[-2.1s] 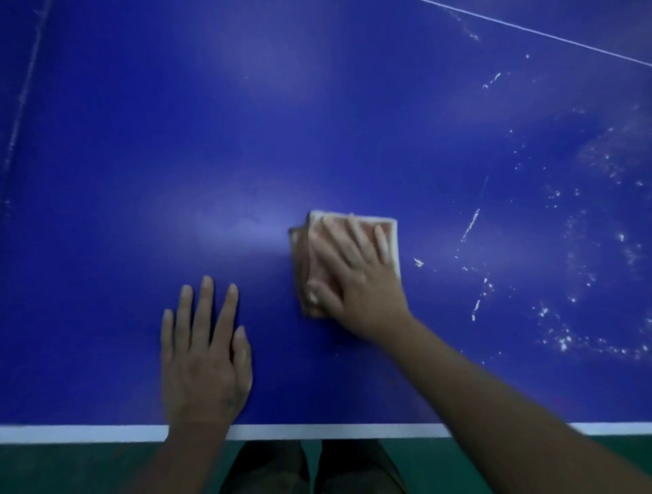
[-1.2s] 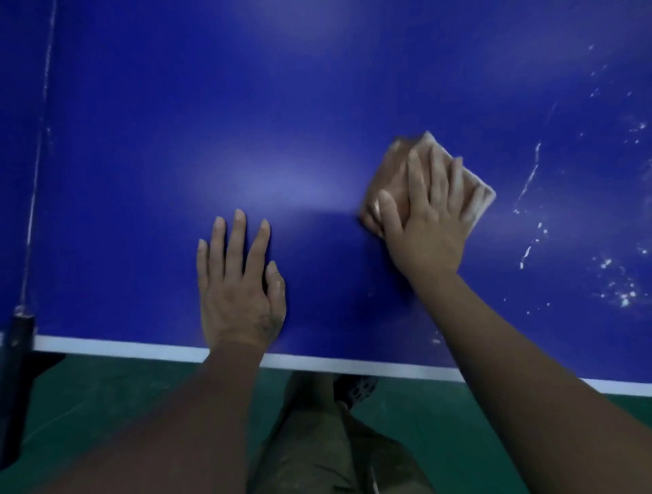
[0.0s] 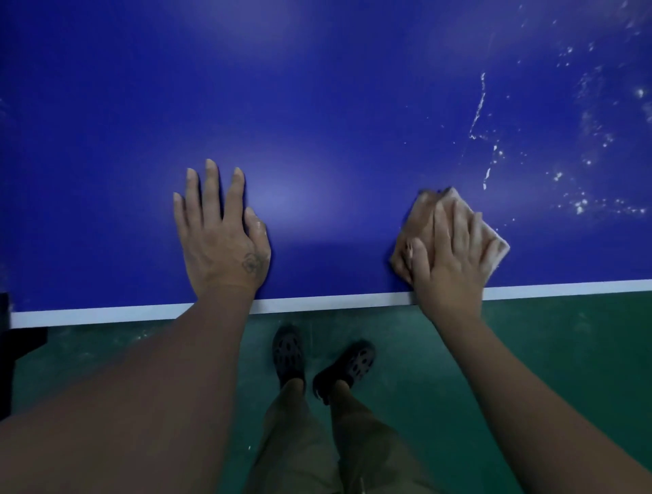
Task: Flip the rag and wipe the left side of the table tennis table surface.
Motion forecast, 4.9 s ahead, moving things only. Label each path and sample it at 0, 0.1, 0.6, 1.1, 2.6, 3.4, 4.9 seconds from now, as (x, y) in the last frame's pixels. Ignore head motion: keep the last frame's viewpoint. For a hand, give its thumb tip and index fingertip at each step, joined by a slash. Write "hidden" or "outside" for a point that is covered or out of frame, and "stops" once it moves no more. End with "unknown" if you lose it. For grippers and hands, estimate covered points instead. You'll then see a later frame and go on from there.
folded brown rag with white trim: (448, 244) (421, 220) (462, 262) (438, 249) (429, 140) (420, 91) (448, 30)
left hand: (243, 205)/(225, 166) (243, 205)/(226, 166) (245, 206)/(226, 166) (317, 187)/(291, 151) (340, 188)/(310, 158) (342, 193)/(308, 162) outside
right hand: (422, 241)/(444, 207) (389, 217)/(414, 180) (430, 269)/(447, 222) (410, 251)/(414, 210) (400, 143)/(404, 103) (392, 95)/(396, 54) (422, 31)/outside

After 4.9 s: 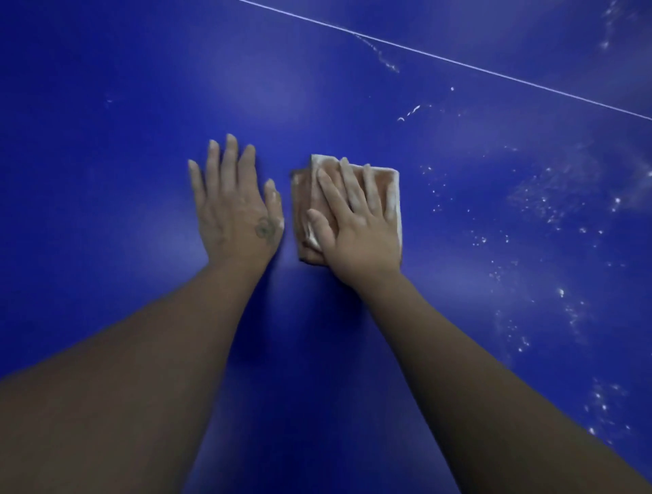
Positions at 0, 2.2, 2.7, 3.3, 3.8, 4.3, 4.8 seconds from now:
folded brown rag with white trim: (347, 212) hidden hidden (361, 129) (458, 144) (516, 177) (364, 248)
left hand: (264, 178)/(239, 144) (266, 181)/(243, 149) (269, 177)/(245, 144) (268, 178)/(244, 147) (270, 173)/(245, 142) (298, 263)/(270, 228) (309, 317)/(287, 276)

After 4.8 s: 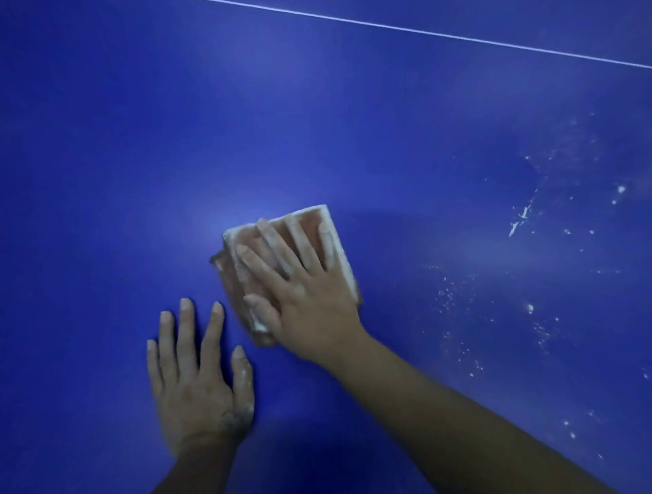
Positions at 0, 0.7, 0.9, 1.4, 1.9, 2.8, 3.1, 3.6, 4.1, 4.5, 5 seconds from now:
folded brown rag with white trim: (288, 273) (339, 266) (332, 284) (407, 284) (477, 317) (451, 404) outside outside (389, 405) outside outside
left hand: (232, 348)/(206, 307) (231, 348)/(207, 309) (231, 346)/(205, 307) (230, 345)/(206, 307) (226, 351)/(206, 309) (230, 356)/(208, 309) (210, 437)/(197, 388) (191, 461)/(156, 418) (189, 460)/(157, 418) (185, 461)/(158, 417) (176, 463)/(157, 418)
right hand: (255, 290)/(251, 242) (303, 268)/(315, 221) (301, 298)/(297, 253) (374, 274)/(403, 235) (447, 305)/(474, 268) (425, 392)/(462, 355) outside/(402, 467) outside/(388, 488) (356, 395)/(391, 356) outside/(352, 483) outside

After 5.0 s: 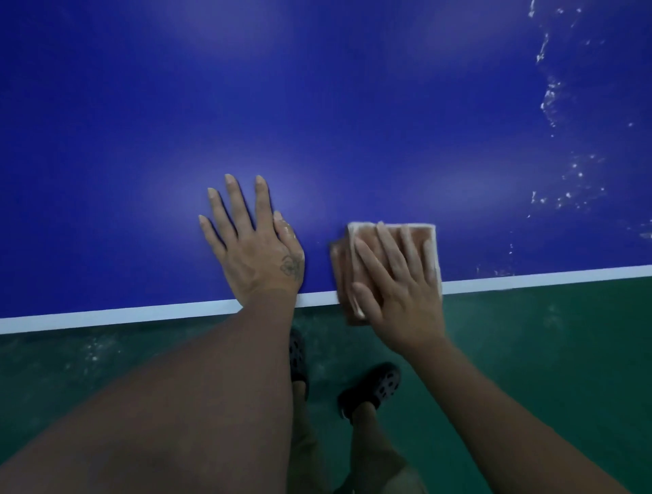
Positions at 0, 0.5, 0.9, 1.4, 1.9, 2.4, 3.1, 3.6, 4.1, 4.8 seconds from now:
folded brown rag with white trim: (387, 272) (361, 260) (421, 227) (486, 258) (538, 248) (625, 204) (648, 232) (545, 191) (525, 223) (561, 175)
left hand: (271, 213)/(248, 178) (274, 212)/(247, 180) (283, 211)/(249, 178) (402, 211)/(380, 179) (454, 194)/(429, 159) (451, 193)/(428, 160) (451, 192)/(430, 158) (448, 194)/(430, 157) (444, 195)/(427, 159) (439, 196)/(424, 159)
right hand: (359, 280)/(366, 237) (331, 267)/(340, 222) (391, 220)/(410, 182) (458, 260)/(470, 219) (510, 246)/(523, 209) (595, 201)/(612, 167) (622, 228)/(632, 195) (519, 190)/(532, 152) (495, 226)/(501, 188) (530, 178)/(534, 143)

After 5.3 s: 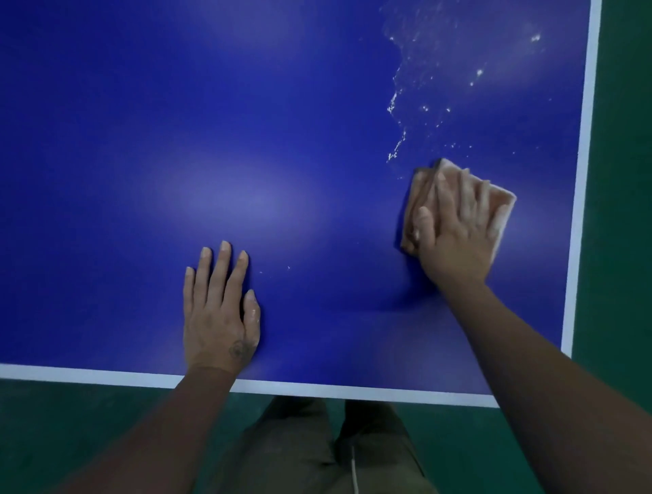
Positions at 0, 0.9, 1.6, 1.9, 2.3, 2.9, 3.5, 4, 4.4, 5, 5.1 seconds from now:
folded brown rag with white trim: (456, 214) (479, 169) (455, 112) (385, 61) (427, 47) outside outside (456, 56) (551, 65) (499, 122) (510, 79)
left hand: (244, 288)/(233, 251) (311, 119)/(280, 84) (301, 124)/(279, 90) (300, 126)/(279, 92) (300, 127)/(280, 92) (300, 126)/(279, 93) (301, 126)/(280, 90) (304, 123)/(281, 89) (305, 121)/(284, 88) (365, 182)/(331, 155) (365, 183)/(332, 155)
right hand: (429, 211)/(449, 175) (449, 168)/(469, 132) (428, 110)/(448, 75) (355, 60)/(363, 22) (396, 43)/(411, 8) outside outside (425, 58)/(431, 21) (526, 50)/(548, 21) (471, 128)/(473, 90) (481, 81)/(487, 43)

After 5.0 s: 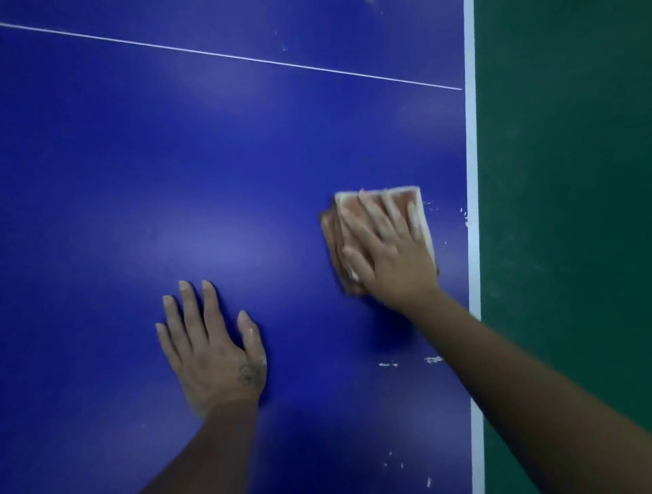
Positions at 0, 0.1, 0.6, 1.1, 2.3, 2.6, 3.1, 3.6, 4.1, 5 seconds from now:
folded brown rag with white trim: (379, 240) (387, 196) (427, 197) (382, 330) outside (355, 419) (427, 479) (437, 448) (433, 398) (422, 426)
left hand: (234, 315)/(194, 288) (235, 315)/(196, 288) (232, 313)/(193, 287) (232, 312)/(193, 287) (207, 475)/(191, 429) (211, 478)/(194, 431) outside/(228, 467) (284, 475)/(236, 460) stops
right hand: (352, 246)/(350, 208) (358, 198)/(361, 162) (400, 190)/(417, 157) (352, 336)/(351, 296) outside/(306, 455) (320, 426)/(326, 375) (400, 489)/(389, 443) (407, 460)/(403, 413) (406, 408)/(407, 365) (393, 447)/(381, 407)

